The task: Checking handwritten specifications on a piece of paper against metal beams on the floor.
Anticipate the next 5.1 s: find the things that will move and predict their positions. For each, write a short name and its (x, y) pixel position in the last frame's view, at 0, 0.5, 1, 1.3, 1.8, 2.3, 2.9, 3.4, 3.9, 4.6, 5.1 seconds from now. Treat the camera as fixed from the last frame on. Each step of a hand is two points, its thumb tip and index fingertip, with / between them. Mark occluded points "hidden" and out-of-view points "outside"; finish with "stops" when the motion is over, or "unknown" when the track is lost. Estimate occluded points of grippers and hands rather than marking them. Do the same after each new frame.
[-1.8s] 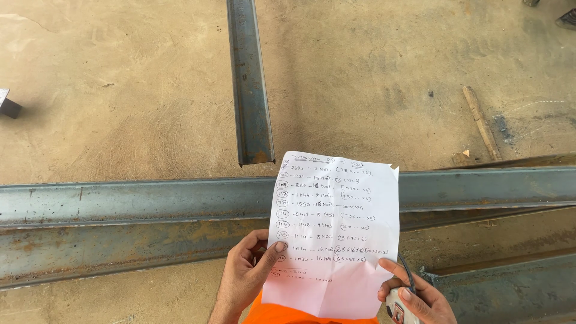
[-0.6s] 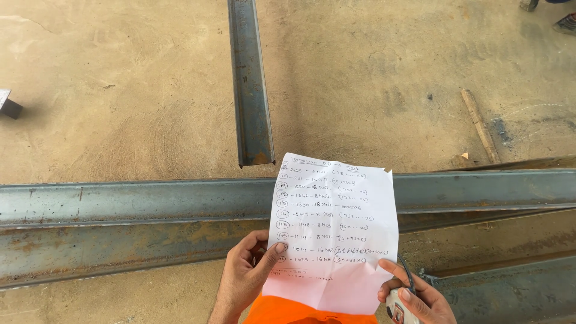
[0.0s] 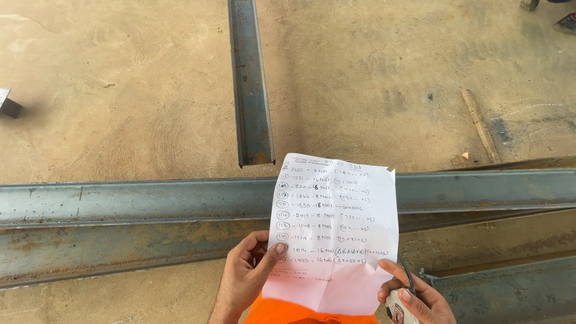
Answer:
left hand: (282, 248)/(281, 243) (282, 247)/(280, 244) (282, 247)/(281, 245) (282, 247)/(281, 244) (282, 247)/(280, 244) (273, 244)/(280, 240) (270, 243)/(280, 240) (272, 244)/(279, 240) (276, 244)/(280, 241) stops

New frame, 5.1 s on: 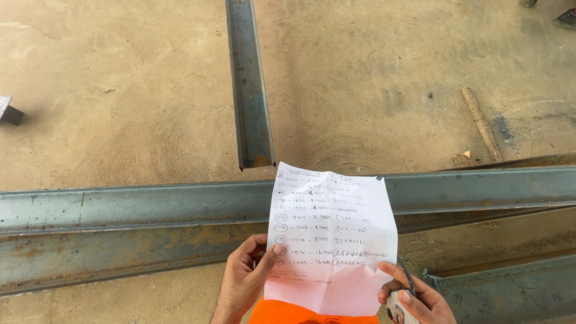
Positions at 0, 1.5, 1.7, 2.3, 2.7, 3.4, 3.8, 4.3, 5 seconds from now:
white paper with handwritten specifications: (331, 242) (326, 240) (325, 240) (321, 241) (320, 243) stops
left hand: (279, 247)/(280, 243) (275, 251)/(274, 238) (274, 249)/(273, 239) (269, 245)/(270, 241) (266, 241)/(268, 237) (266, 243)/(267, 238) stops
right hand: (403, 286)/(387, 270) (384, 295)/(379, 270) (382, 297)/(377, 274) (378, 301)/(373, 277) stops

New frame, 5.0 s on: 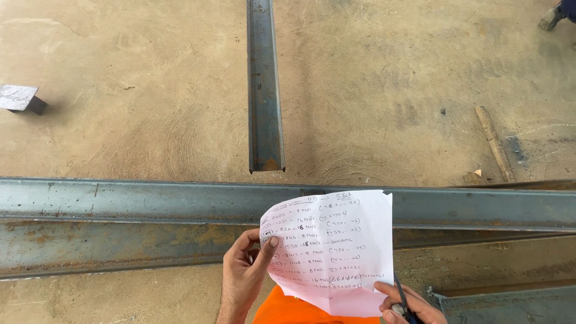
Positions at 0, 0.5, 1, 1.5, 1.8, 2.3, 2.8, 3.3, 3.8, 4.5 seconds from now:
white paper with handwritten specifications: (329, 253) (329, 253) (330, 252) (333, 251) (333, 251) (335, 250) (336, 248) (334, 248) (342, 243) (338, 254)
left hand: (274, 240)/(274, 237) (274, 240)/(274, 238) (275, 241)/(274, 237) (278, 243)/(277, 238) (279, 245)/(278, 239) (280, 245)/(278, 239) (282, 244)/(279, 236) (282, 247)/(280, 239) (287, 250)/(283, 242) (288, 253)/(283, 243)
right hand: (384, 307)/(381, 288) (384, 309)/(381, 288) (385, 310)/(382, 288) (386, 308)/(385, 287) (386, 305)/(385, 288) (388, 304)/(386, 286) (389, 304)/(388, 286) (394, 305)/(387, 281) (411, 302)/(392, 277) (413, 300)/(398, 277)

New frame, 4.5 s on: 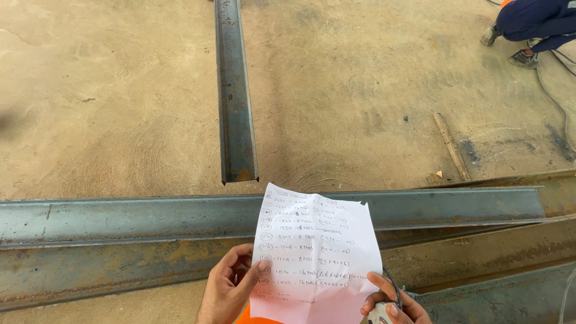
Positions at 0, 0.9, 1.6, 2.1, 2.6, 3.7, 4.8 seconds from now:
gray tape measure with strap: (383, 314) (387, 306) (394, 309) (389, 315) (388, 315) (382, 315) (381, 314)
left hand: (264, 263)/(260, 254) (256, 261)/(256, 254) (265, 268)/(265, 264) stops
right hand: (388, 299)/(373, 278) (378, 310)/(372, 285) (390, 306)/(377, 279) (397, 305)/(372, 282) (398, 303)/(374, 281) (388, 301)/(371, 281) (388, 300)/(371, 280)

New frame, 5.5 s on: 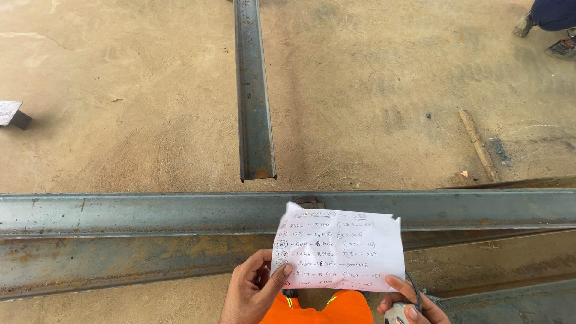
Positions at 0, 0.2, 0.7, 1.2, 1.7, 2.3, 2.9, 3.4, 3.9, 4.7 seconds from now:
gray tape measure with strap: (400, 315) (402, 314) (402, 312) (402, 313) (413, 315) (418, 313) (422, 310) (419, 312) hidden hidden
left hand: (287, 266)/(285, 263) (288, 267)/(285, 265) (289, 266)/(288, 262) (289, 267)/(287, 264) (291, 266)/(290, 268) (302, 276)/(300, 275) (296, 273)/(295, 272) (287, 267)/(287, 265) stops
right hand: (408, 301)/(390, 281) (410, 300)/(391, 281) (409, 296)/(393, 278) (407, 297)/(391, 280) (391, 307)/(395, 285) (341, 306)/(341, 279) (432, 297)/(429, 280) (437, 301)/(426, 291) (408, 313)/(400, 297) (399, 308)/(388, 288)

